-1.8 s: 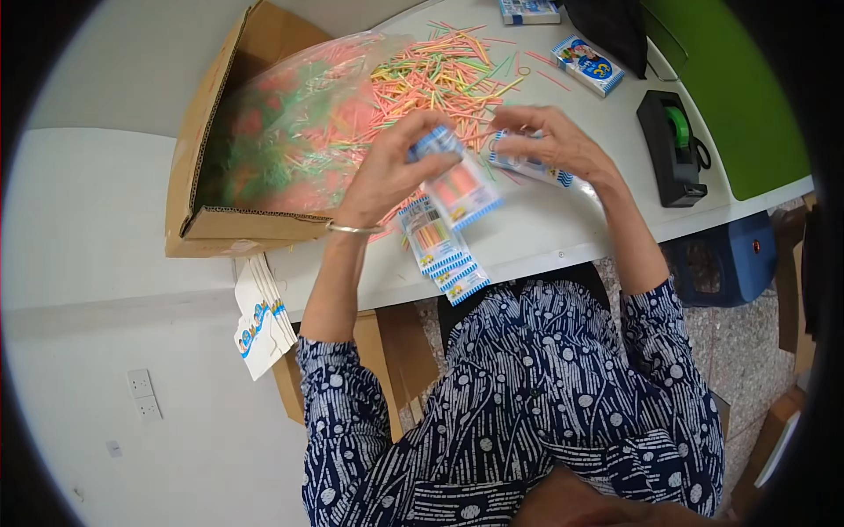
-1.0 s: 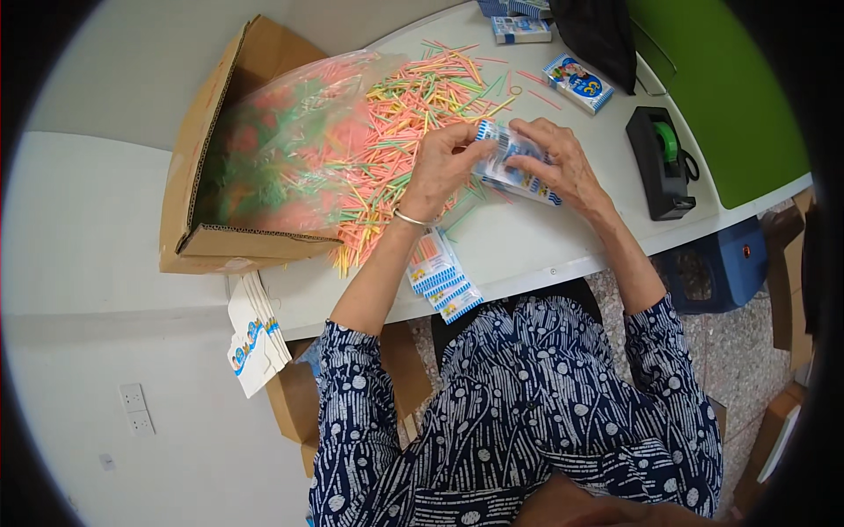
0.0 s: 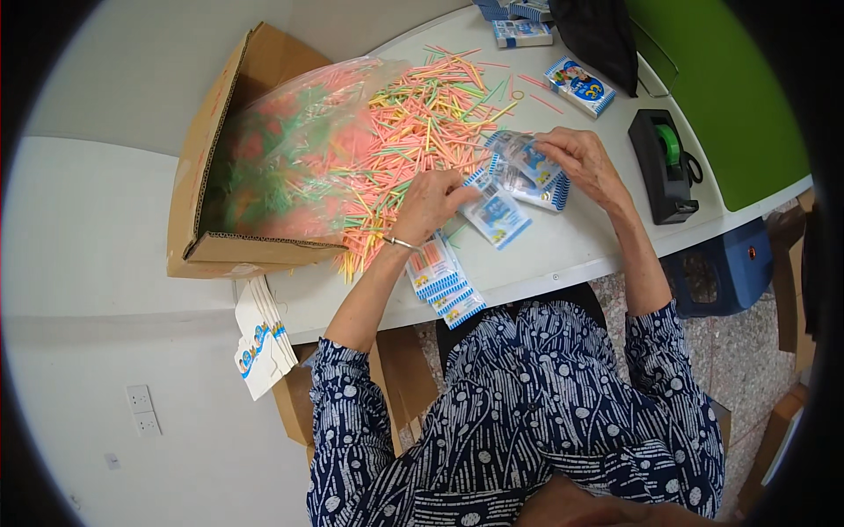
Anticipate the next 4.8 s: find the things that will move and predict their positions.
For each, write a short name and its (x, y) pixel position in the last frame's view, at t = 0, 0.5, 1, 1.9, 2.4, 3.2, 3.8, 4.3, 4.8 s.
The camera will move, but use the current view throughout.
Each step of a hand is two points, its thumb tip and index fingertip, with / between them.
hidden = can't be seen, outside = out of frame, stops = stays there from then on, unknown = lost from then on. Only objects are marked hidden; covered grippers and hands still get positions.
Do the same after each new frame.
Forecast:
blue-and-white plastic packet: (525, 158) (502, 185) (495, 184) (493, 193) (494, 166) (463, 104) (461, 97) (473, 125) (481, 139)
bunch of thin colorful sticks: hidden hidden hidden hidden (424, 109) (427, 119) (408, 116) stops
left hand: (474, 192)/(461, 194) (482, 167)/(479, 162) (452, 152)/(448, 139) (446, 157)/(459, 131) (443, 116)/(438, 100) (429, 107)/(441, 108) (409, 104)/(426, 109) (410, 105)/(420, 105) (416, 103)/(422, 109)
right hand: (540, 147)/(536, 143) (504, 178)/(504, 174) (503, 183)/(516, 192) (500, 190)/(525, 194) (501, 171)/(506, 186) (463, 102)/(455, 99) (464, 95)/(457, 93) (480, 120)/(472, 121) (486, 138)/(480, 141)

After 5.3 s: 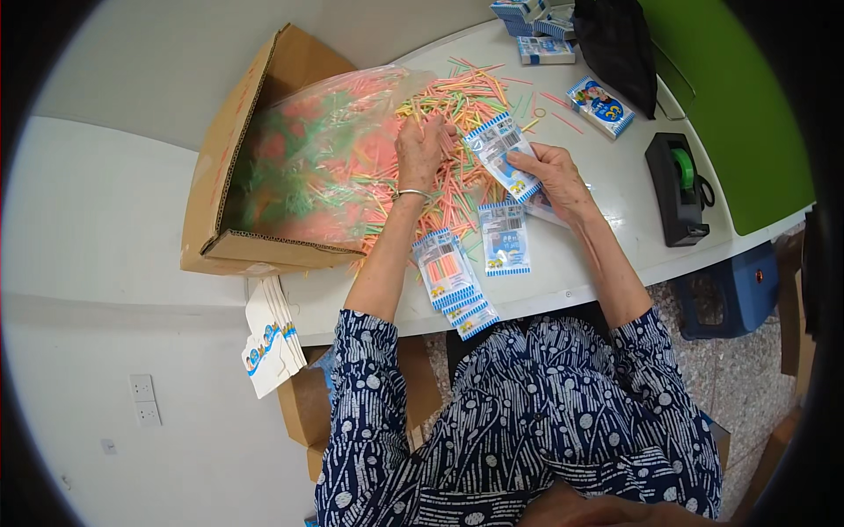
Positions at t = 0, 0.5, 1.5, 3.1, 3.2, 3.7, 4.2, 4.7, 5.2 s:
blue-and-white plastic packet: (505, 157) (506, 158) (498, 176) (490, 181) (490, 178) (492, 178) (496, 174) (501, 175) (497, 185)
bunch of thin colorful sticks: (430, 130) (425, 132) (434, 137) (494, 188) (496, 185) (499, 186) (502, 181) (508, 181) (502, 190)
left hand: (440, 117)/(437, 126) (416, 110)/(432, 113) (416, 105)/(450, 116) (494, 168)/(481, 141) (491, 167)/(478, 140) (494, 170)/(480, 136) (493, 172)/(474, 134) (499, 168)/(479, 118) (502, 173)/(488, 137)
right hand: (511, 155)/(505, 161) (511, 154)/(506, 163) (508, 178)/(502, 189) (492, 195)/(485, 192) (493, 194)/(487, 190) (494, 202)/(491, 198) (496, 198)/(491, 189) (500, 192)/(496, 190) (496, 205)/(500, 208)

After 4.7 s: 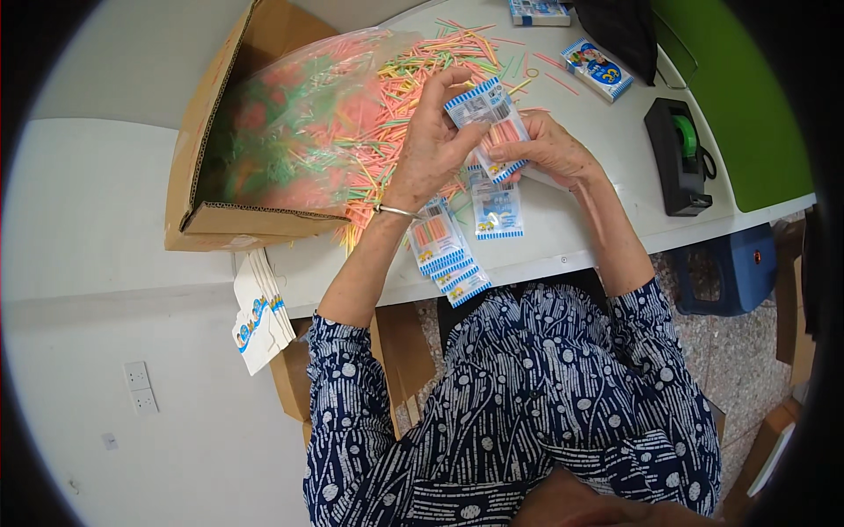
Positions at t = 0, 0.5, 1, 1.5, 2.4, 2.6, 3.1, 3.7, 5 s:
blue-and-white plastic packet: (491, 130) (487, 142) (460, 159) (432, 226) stops
blue-and-white plastic packet: (497, 206) (497, 206) (497, 206) (497, 198) (483, 156) (489, 155) (545, 84) (534, 101) (498, 64)
bunch of thin colorful sticks: (498, 138) (493, 149) (463, 165) (451, 188) (432, 225) stops
left hand: (489, 125)/(466, 74) (492, 131)/(477, 94) (457, 141)/(454, 118) (487, 186)/(485, 152) (469, 144)/(457, 133) (467, 137)/(463, 131) (471, 122)/(466, 89) (472, 133)/(481, 99) (448, 68)/(465, 67)
right hand: (490, 151)/(486, 149) (486, 165)/(491, 168) (485, 166)/(482, 164) (501, 123)/(506, 139) (490, 158)/(491, 155) (493, 150)/(500, 156) (552, 98)/(545, 111) (543, 109)/(537, 122) (486, 71)/(473, 69)

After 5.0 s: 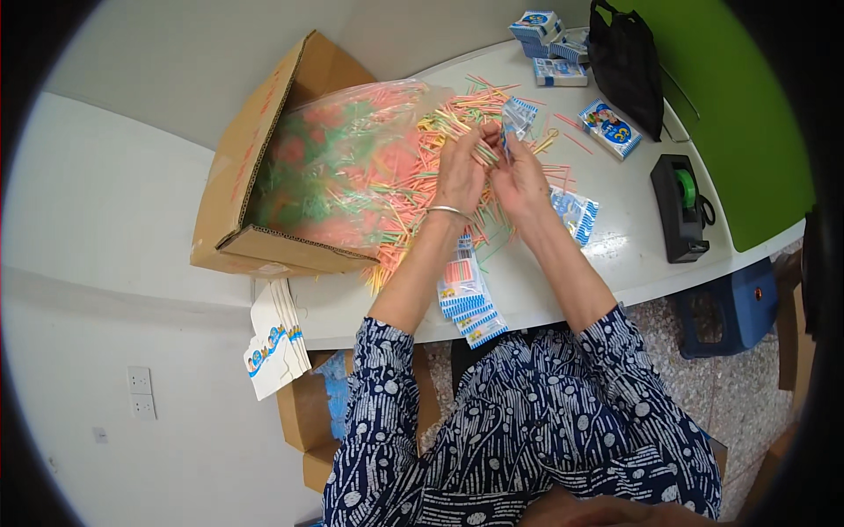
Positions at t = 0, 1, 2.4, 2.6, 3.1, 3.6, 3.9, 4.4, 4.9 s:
blue-and-white plastic packet: (517, 125) (493, 129) (504, 200) (503, 198) (504, 196) (498, 196) (500, 204) (489, 220) (457, 275)
blue-and-white plastic packet: (567, 213) (567, 213) (567, 213) (567, 213) (567, 213) (567, 213) (567, 213) (567, 213) (549, 209)
bunch of thin colorful sticks: (468, 137) (427, 132) (463, 145) (464, 149) (505, 202) (500, 206) (502, 213) (491, 228) (456, 278)
left hand: (474, 128)/(489, 128) (433, 124)/(441, 124) (464, 121)/(497, 129) (470, 133)/(497, 137) (484, 161)/(491, 148) (501, 183)/(494, 157) (504, 192)/(494, 167) (490, 207)/(484, 184) (452, 259)/(446, 228)
right hand: (506, 131)/(494, 128) (503, 136)/(494, 134) (516, 200)/(508, 208) (516, 199)/(507, 205) (517, 196)/(506, 200) (504, 215)/(503, 216) (503, 225)/(511, 227) (499, 231)/(509, 233) (556, 205)/(560, 188)

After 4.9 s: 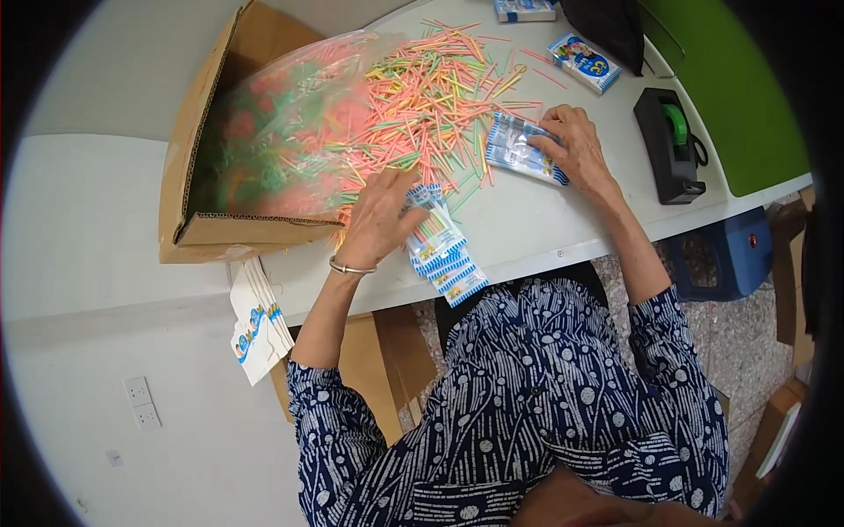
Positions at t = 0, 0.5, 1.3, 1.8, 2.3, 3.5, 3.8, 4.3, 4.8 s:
blue-and-white plastic packet: (431, 227) (462, 215) stops
blue-and-white plastic packet: (526, 148) (517, 128) (505, 160) (501, 172) (503, 174) (504, 172) (505, 172) (510, 165) (513, 166)
bunch of thin colorful sticks: (431, 231) (464, 217) stops
left hand: (423, 210)/(414, 177) (491, 129)/(487, 123) (488, 143)/(482, 137) (536, 123)/(528, 84) (522, 120)/(514, 96) (493, 117)/(466, 93) (483, 128)/(460, 97) (470, 123)/(456, 99) (454, 97)/(446, 89)
right hand: (534, 144)/(538, 126) (522, 137)/(523, 121) (514, 159)/(520, 161) (511, 170)/(526, 169) (509, 175)/(517, 173) unknown

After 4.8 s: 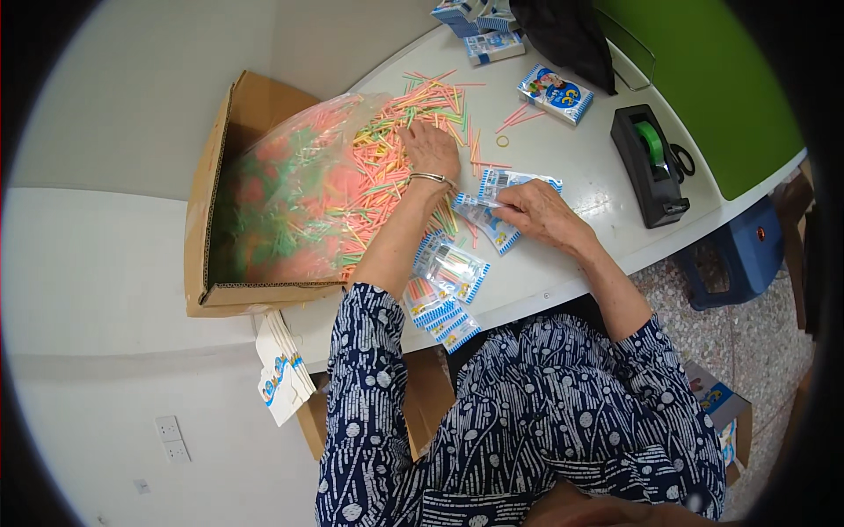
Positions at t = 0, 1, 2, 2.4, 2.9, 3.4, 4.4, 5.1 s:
blue-and-white plastic packet: (488, 221) (476, 133) (472, 105) (499, 125) (491, 132) (471, 142) (464, 192) (473, 205)
bunch of thin colorful sticks: hidden (396, 123) (391, 146) (445, 197) (439, 188) (425, 176) (385, 157) (413, 175)
left hand: (442, 149)/(434, 142) (408, 121)/(417, 124) (394, 136)/(404, 145) (456, 199)/(438, 202) (453, 201)/(446, 199) (432, 154)/(442, 158) (338, 136)/(370, 131) (402, 155)/(428, 161)
right hand: (502, 213)/(517, 216) (478, 142)/(465, 140) (473, 113)/(466, 106) (504, 130)/(496, 123) (497, 137)/(488, 131) (478, 146)/(467, 139) (475, 197)/(477, 204) (482, 209)/(479, 214)

